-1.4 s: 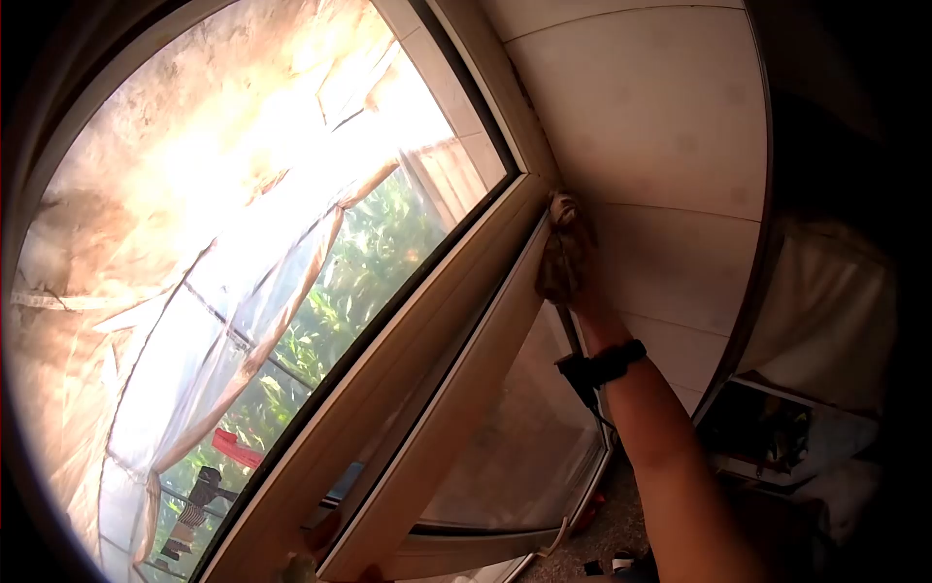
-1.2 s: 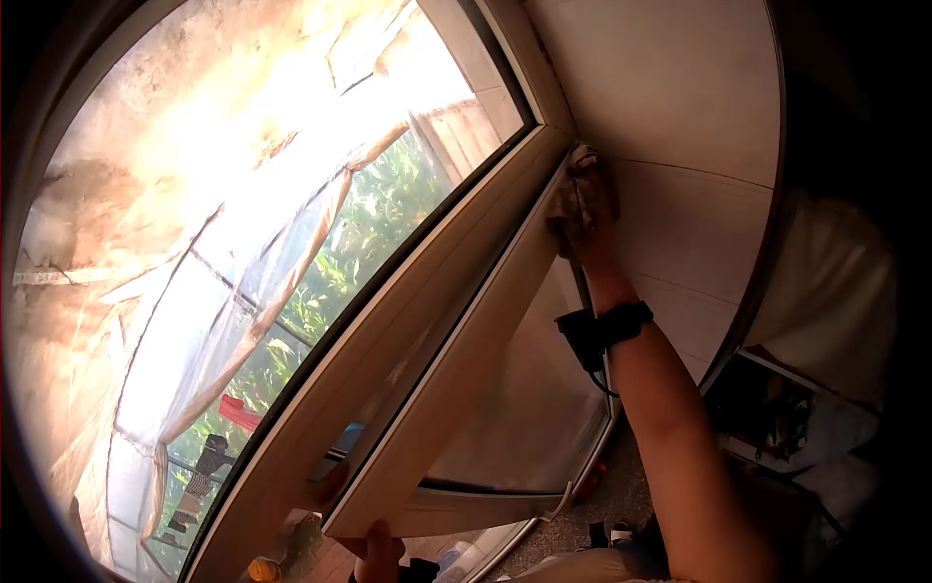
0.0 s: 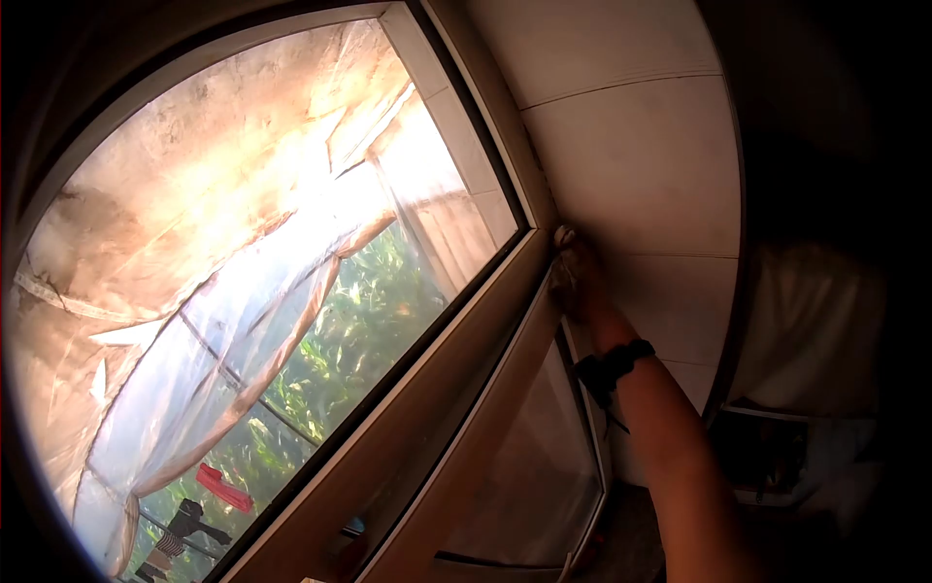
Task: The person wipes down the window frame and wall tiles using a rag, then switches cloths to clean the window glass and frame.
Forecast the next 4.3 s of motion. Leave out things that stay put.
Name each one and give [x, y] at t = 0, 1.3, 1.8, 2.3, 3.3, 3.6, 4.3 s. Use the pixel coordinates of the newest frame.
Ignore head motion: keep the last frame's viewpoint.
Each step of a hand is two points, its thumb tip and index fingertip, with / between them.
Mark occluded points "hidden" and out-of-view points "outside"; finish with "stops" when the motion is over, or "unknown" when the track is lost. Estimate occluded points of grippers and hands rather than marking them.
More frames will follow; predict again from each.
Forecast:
mottled brown rag: [565, 265] outside outside hidden [886, 384] [886, 360] [882, 327]
white-framed window sash: [510, 466] [520, 504] [560, 511] [614, 515] [746, 419] [741, 401] [748, 383]
left hand: outside/[359, 542] outside unknown
right hand: [549, 277]/[562, 245] outside unknown

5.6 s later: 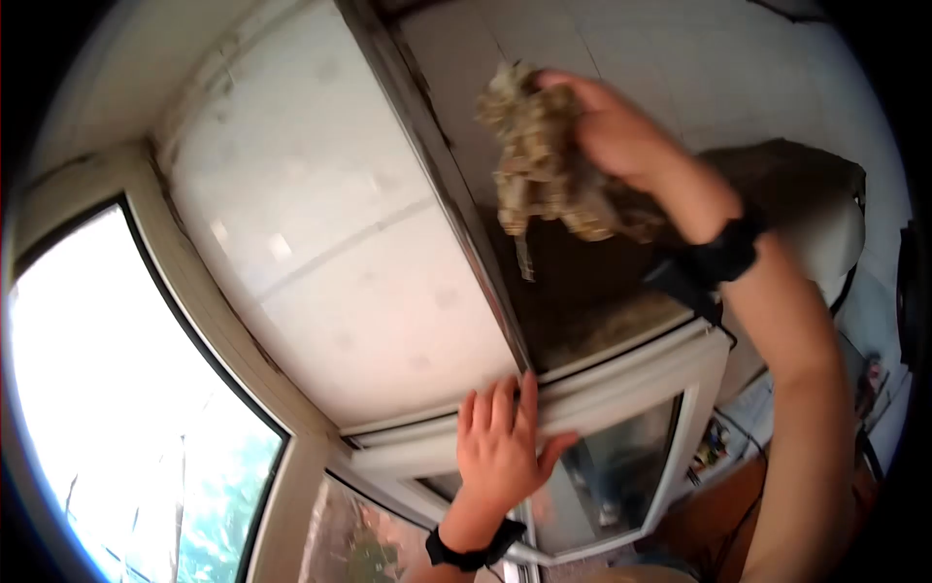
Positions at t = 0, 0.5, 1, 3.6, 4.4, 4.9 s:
mottled brown rag: [536, 157] outside [437, 107] outside hidden hidden
left hand: [573, 428]/[530, 370] [581, 441]/[539, 370] [592, 426]/[543, 361] [605, 426]/[603, 384] unknown
right hand: [561, 123]/[514, 87] outside [452, 78]/[406, 74] unknown

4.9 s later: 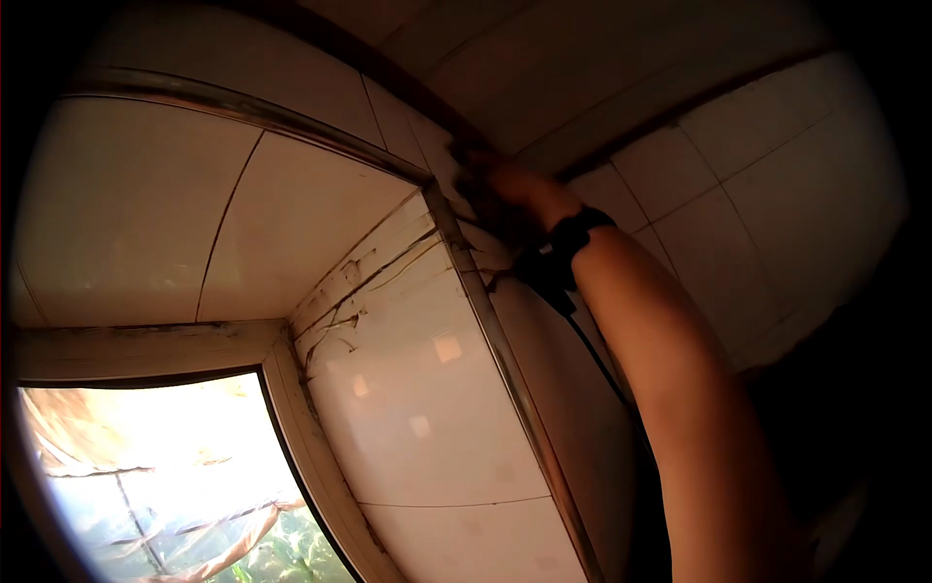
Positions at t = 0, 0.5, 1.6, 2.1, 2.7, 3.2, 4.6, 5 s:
mottled brown rag: hidden [509, 218] outside outside [592, 431] [542, 414] [608, 488] [531, 307]

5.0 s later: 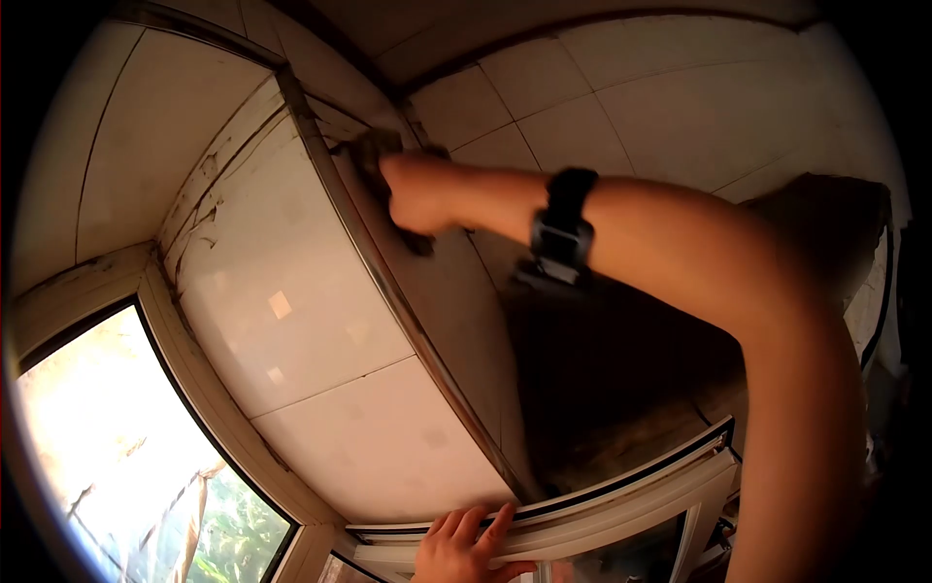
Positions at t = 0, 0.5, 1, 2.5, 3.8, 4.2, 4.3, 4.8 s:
mottled brown rag: [379, 175] [407, 255] [454, 335] [490, 333] hidden hidden hidden [408, 158]
left hand: [534, 567]/[512, 503] [540, 569]/[514, 506] [543, 563]/[519, 502] [552, 554]/[526, 494] unknown
right hand: [404, 210]/[402, 203] [432, 293]/[431, 279] [478, 386]/[469, 366] [491, 335]/[494, 331] unknown

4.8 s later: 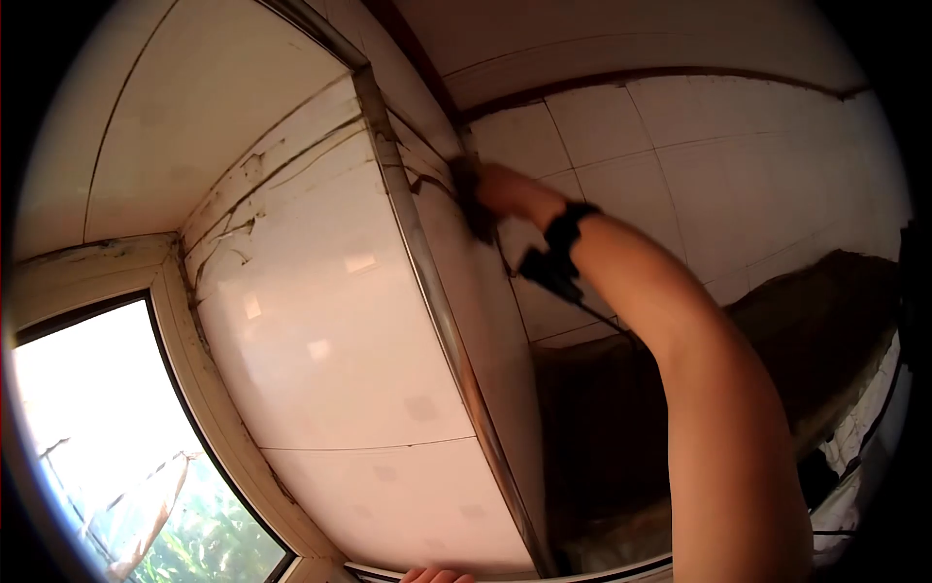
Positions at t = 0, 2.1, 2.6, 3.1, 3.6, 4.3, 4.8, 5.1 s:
mottled brown rag: [470, 195] [356, 1] [435, 249] [330, 116] [448, 534] [355, 521] [573, 572] outside
left hand: outside/[473, 578] outside/[497, 575] outside outside outside outside outside outside
right hand: [480, 206]/[479, 205] [373, 8]/outside [467, 281]/[426, 246] [351, 89]/[348, 85] [462, 550]/[452, 545] [371, 530]/[358, 530] [600, 559]/[584, 558] outside

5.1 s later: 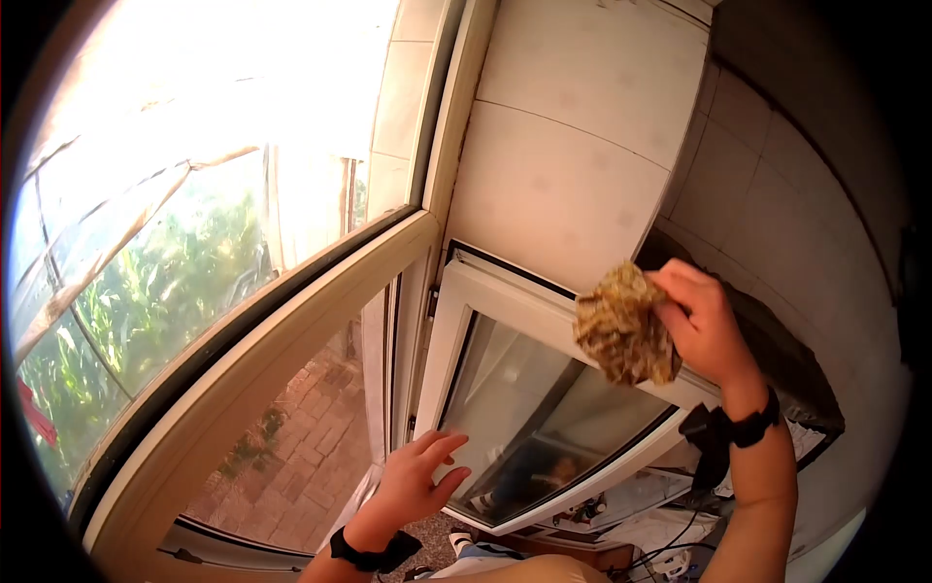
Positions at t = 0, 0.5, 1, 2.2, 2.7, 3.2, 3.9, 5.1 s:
mottled brown rag: [626, 326] [611, 252] [680, 265] [595, 193] [626, 178] [490, 118] [641, 226] [627, 270]
left hand: [467, 468]/[466, 439] [452, 457]/[451, 434] [457, 467]/[454, 444] [486, 439]/[484, 421] [464, 467]/[463, 450] [422, 477]/[417, 462] [414, 497]/[411, 483] [434, 497]/[431, 487]
right hand: [661, 299]/[646, 277] [631, 247]/[623, 247] [703, 249]/[691, 235] [623, 196]/[593, 188] [656, 180]/[621, 169] [512, 118]/[485, 114] [663, 231]/[637, 221] [636, 277]/[630, 275]

